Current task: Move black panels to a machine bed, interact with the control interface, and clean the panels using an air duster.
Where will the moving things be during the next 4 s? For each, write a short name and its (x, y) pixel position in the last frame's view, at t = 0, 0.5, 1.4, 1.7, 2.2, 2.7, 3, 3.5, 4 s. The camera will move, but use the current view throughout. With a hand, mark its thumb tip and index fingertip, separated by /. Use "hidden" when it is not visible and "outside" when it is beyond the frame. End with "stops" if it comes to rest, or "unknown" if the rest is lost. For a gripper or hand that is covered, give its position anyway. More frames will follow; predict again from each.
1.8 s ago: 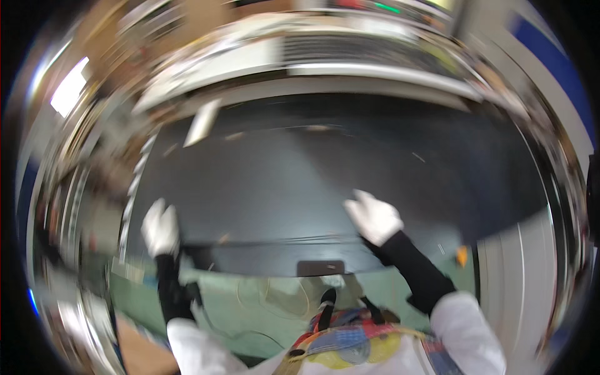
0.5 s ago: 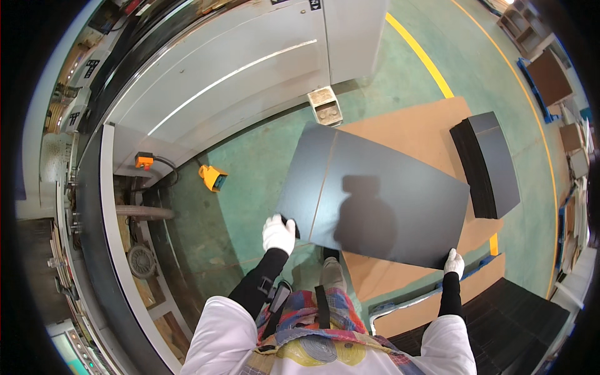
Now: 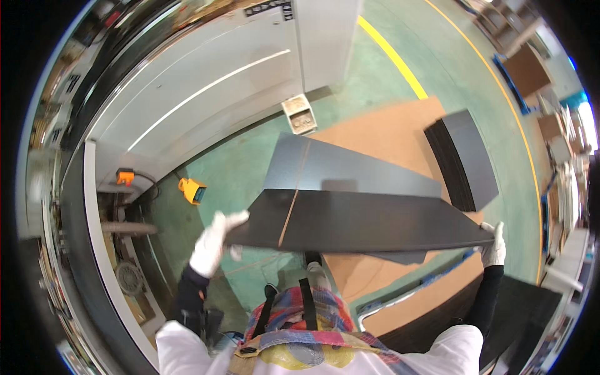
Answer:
black rectangular panel: (361, 221) (297, 183) (91, 237) (82, 236) (71, 215) (71, 197) stops
left hand: (235, 220)/(251, 213) (208, 227)/(209, 224) (106, 291)/(106, 293) (97, 275)/(93, 277) (83, 251)/(82, 252) (81, 232)/(79, 233) (80, 228)/(78, 229) stops
right hand: (493, 229)/(484, 228) (422, 163)/(421, 175) (95, 172)/(94, 157) (98, 221)/(88, 215) (83, 200)/(78, 198) (82, 183)/(78, 182) (82, 178)/(78, 178) stops

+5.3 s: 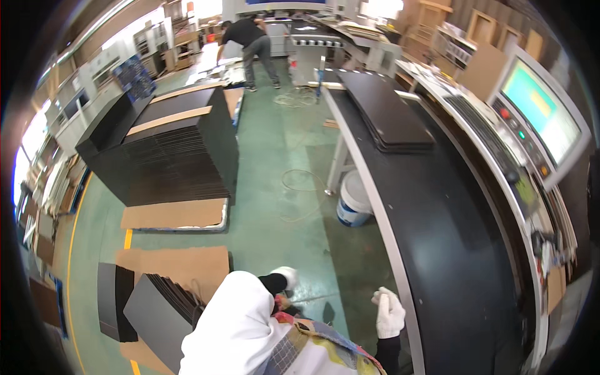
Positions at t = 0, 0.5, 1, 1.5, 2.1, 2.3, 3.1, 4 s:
blue air duster gun: (321, 77) (321, 77) (321, 77) (326, 70) (352, 59) (350, 59) (386, 63) (376, 72)
left hand: (294, 288)/(293, 286) (212, 264)/(212, 266) (244, 173)/(243, 177) (288, 97)/(290, 92) (358, 112)/(366, 102) stops
right hand: (386, 298)/(385, 291) (303, 171)/(305, 166) (329, 100)/(338, 100) (327, 91)/(332, 94) (363, 77)/(365, 85) (360, 82)/(367, 90) (399, 84)/(404, 85) (384, 95)/(394, 95)

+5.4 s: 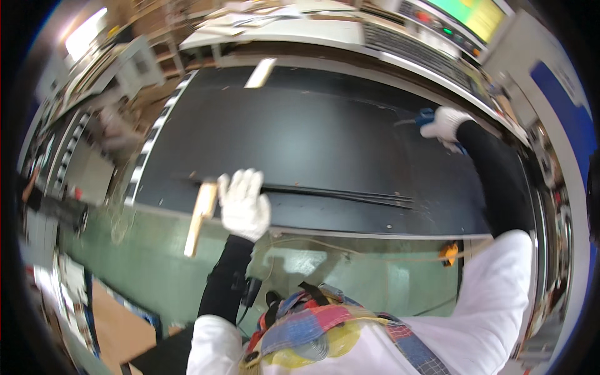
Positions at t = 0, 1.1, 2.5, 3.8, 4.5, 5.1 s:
blue air duster gun: (427, 118) (362, 285) (433, 208) (183, 228) stops
left hand: (258, 198)/(257, 175) (262, 189)/(263, 168) (252, 191)/(251, 168) (256, 300)/(256, 297) (423, 228)/(430, 216) (424, 216)/(426, 206)
right hand: (424, 134)/(440, 141) (374, 331)/(370, 308) (428, 237)/(433, 236) (243, 252)/(245, 240) (481, 224)/(483, 219) (483, 208)/(483, 207)

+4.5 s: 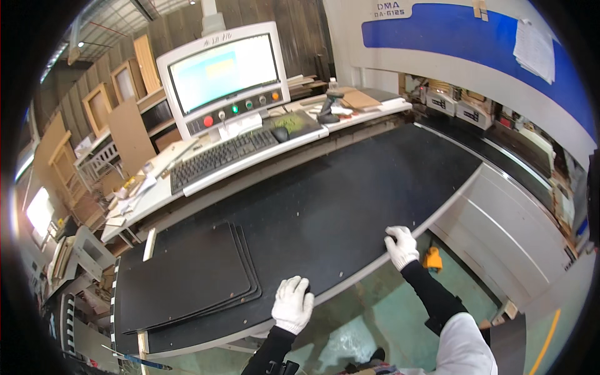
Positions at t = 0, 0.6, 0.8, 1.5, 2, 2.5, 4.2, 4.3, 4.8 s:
left hand: (306, 297)/(302, 284) (308, 284)/(302, 275) stops
right hand: (387, 239)/(387, 231) (391, 217)/(391, 215) stops

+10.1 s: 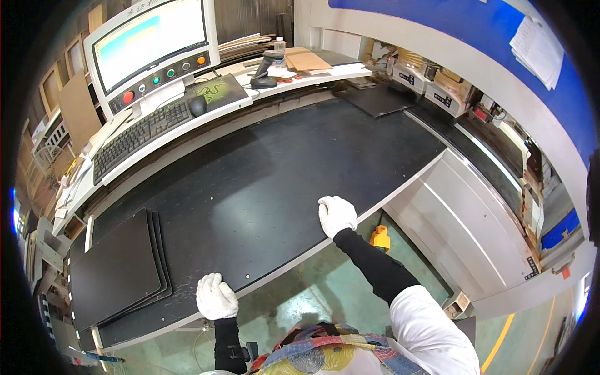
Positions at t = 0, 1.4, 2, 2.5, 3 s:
black rectangular panel: (380, 99) (326, 152) (290, 234) (109, 281) (129, 257)
left hand: (222, 283)/(218, 276) (249, 307)/(243, 306) (237, 303)/(235, 313) (107, 299)/(108, 308) (93, 298)/(89, 294)
right hand: (322, 205)/(322, 203) (317, 221)/(317, 213) (373, 172)/(381, 173) (255, 216)/(269, 223) (159, 259)/(171, 256)

